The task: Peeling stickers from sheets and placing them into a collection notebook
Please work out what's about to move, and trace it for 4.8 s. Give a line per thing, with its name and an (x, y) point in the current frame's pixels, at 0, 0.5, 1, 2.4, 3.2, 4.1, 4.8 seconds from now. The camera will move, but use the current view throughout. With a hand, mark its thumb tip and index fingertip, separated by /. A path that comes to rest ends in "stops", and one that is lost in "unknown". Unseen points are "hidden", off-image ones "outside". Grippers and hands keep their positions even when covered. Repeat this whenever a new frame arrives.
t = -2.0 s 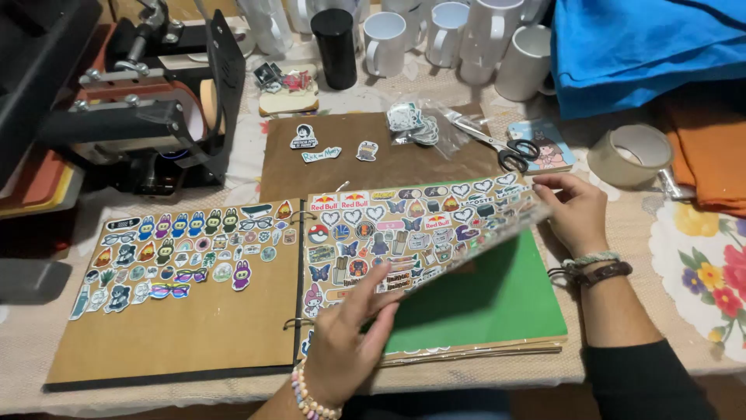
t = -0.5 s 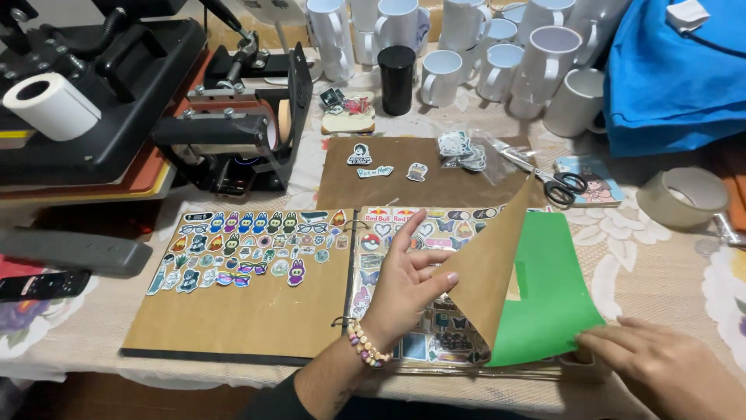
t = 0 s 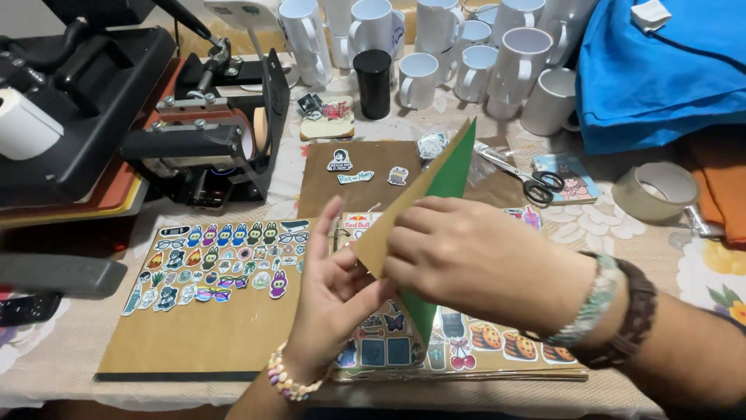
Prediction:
ring-bound sticker album: (332, 297) (339, 296) (312, 303) (349, 280) (361, 282) (347, 284) (340, 295)
left hand: (389, 285)/(337, 202) (144, 308)/(10, 265) (38, 350)/outside (450, 375)/(460, 309) (388, 313)/(344, 263) (159, 288)/(104, 264) (132, 324)/(60, 335)
right hand: (402, 269)/(414, 270) (368, 203)/(359, 168) (324, 274)/(316, 236) (593, 192)/(591, 188) (551, 201)/(546, 196) (364, 271)/(379, 198) (335, 289)/(338, 285)

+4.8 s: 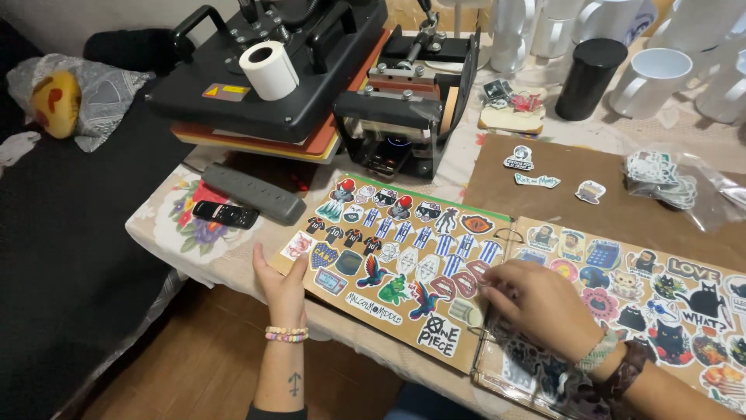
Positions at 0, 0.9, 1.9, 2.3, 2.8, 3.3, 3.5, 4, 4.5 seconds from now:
ring-bound sticker album: (495, 301) (501, 297) (514, 302) (512, 298) (522, 293) (526, 290) (527, 295) (527, 298) (508, 295)
left hand: (305, 256)/(257, 245) (298, 268)/(273, 241) (499, 332)/(518, 313) (519, 327)/(533, 297) (549, 295)/(560, 266) (576, 296)/(590, 276) (584, 307)/(601, 292) (585, 319)/(589, 299) (541, 296)/(547, 290)
right hand: (485, 292)/(488, 288) (525, 241)/(519, 234) outside (727, 311)/(725, 290) (596, 272)/(585, 257) (615, 285)/(615, 278) (622, 304)/(617, 289) (621, 313)/(625, 304) outside

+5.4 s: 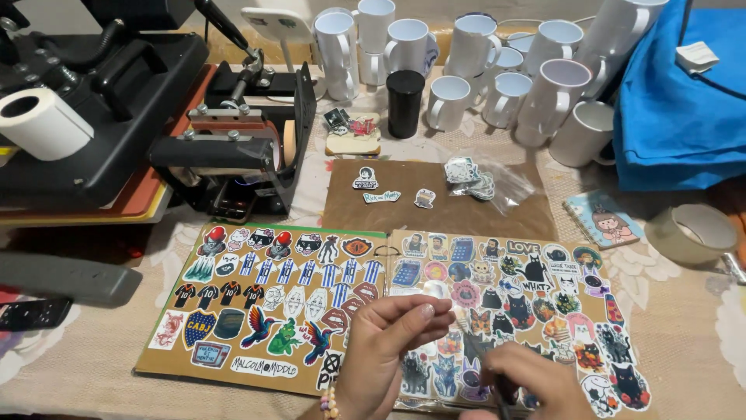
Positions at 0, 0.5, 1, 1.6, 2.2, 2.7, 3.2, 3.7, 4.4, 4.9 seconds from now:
black-handled scissors: (490, 367) (463, 362) (459, 358) (459, 357) (458, 338) (553, 205) (555, 198) stops
small brown cartoon sticker: (424, 198) (424, 198) (424, 198) (424, 198) (424, 198) (424, 198) (417, 196) (420, 245) (446, 381) (445, 378)
left hand: (429, 310)/(441, 304) (427, 312)/(432, 307) (430, 312)/(436, 308) (429, 311)/(433, 308) (434, 306)/(441, 286) (374, 260)/(367, 237) (369, 267)/(362, 248) (415, 310)/(378, 265) (422, 388)/(440, 371) (375, 384)/(433, 353)
right hand: (462, 418)/(484, 386) (436, 413)/(460, 393) (433, 401)/(462, 390) (435, 400)/(461, 388) (466, 342)/(478, 337) (564, 228)/(561, 199) (416, 210)/(415, 188) (430, 232)/(432, 259) (423, 352)/(456, 384) (425, 350)/(462, 383)

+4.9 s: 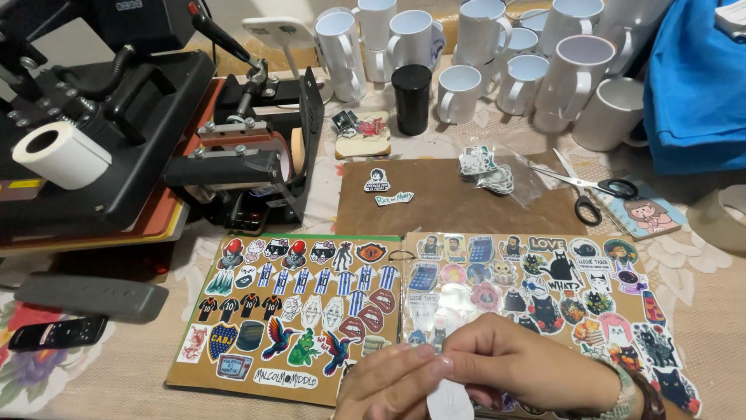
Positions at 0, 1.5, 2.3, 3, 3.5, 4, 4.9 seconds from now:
Rick and Morty logo sticker: (394, 198) (394, 198) (394, 198) (394, 198) (394, 198) (394, 198) (399, 219)
left hand: (377, 408)/(441, 370) outside/(632, 392) outside/(611, 399) outside/(613, 399) outside/(617, 405) (407, 349)/(396, 302) (360, 316)/(362, 301)
right hand: (435, 365)/(475, 399) (637, 293)/(627, 274) (627, 318)/(633, 276) (617, 312)/(635, 281) (614, 317)/(637, 287) (483, 262)/(484, 248) (414, 224)/(413, 221)

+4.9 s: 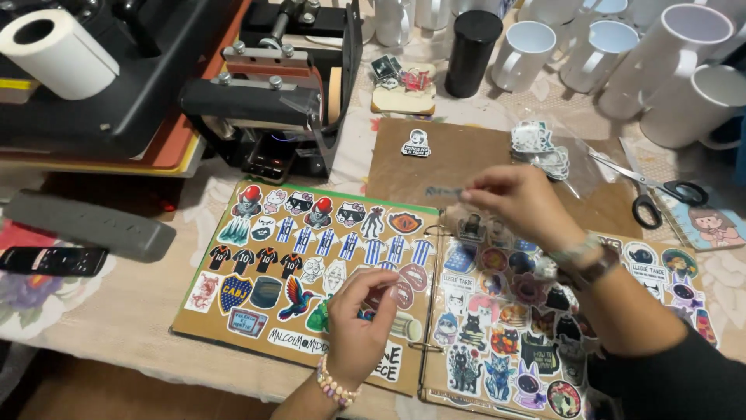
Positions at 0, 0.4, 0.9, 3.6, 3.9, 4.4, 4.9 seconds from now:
black-handled scissors: (643, 182) (643, 182) (643, 182) (643, 182) (643, 182) (633, 179) (669, 174)
Rick and Morty logo sticker: (445, 192) (476, 357) (473, 389) (495, 315) stops
left hand: (393, 292)/(398, 277) (448, 378)/(442, 328) (442, 381)/(443, 356) (311, 156)/(270, 152) (299, 159)/(263, 149) (305, 156)/(274, 146) (309, 175)/(267, 159)
right hand: (462, 200)/(461, 197) (504, 372)/(506, 367) outside/(502, 391) (658, 229)/(671, 206) (700, 219)/(705, 219) (644, 207)/(640, 175) (651, 202)/(675, 190)

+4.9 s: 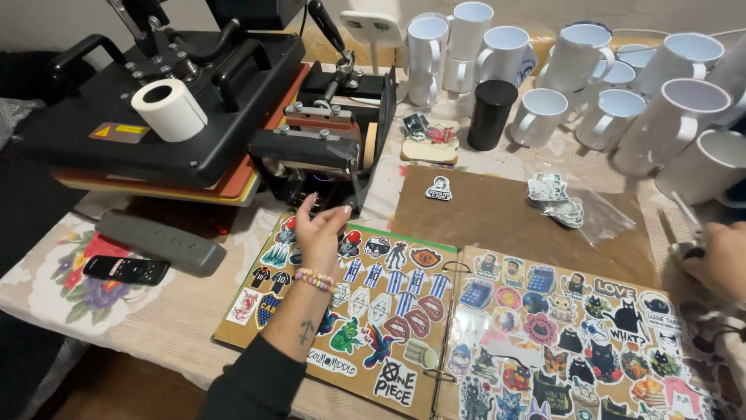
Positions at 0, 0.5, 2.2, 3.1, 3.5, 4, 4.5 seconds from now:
black-handled scissors: (697, 231) (516, 379) hidden (651, 360) (562, 370) (521, 378) (523, 388)
left hand: (349, 211)/(314, 197) (460, 314)/(424, 237) (362, 207)/(311, 178) (361, 195)/(322, 176) (364, 227)/(335, 209) (484, 350)/(472, 281) (487, 343)/(477, 276)
right hand: (681, 258)/(706, 248) outside unknown

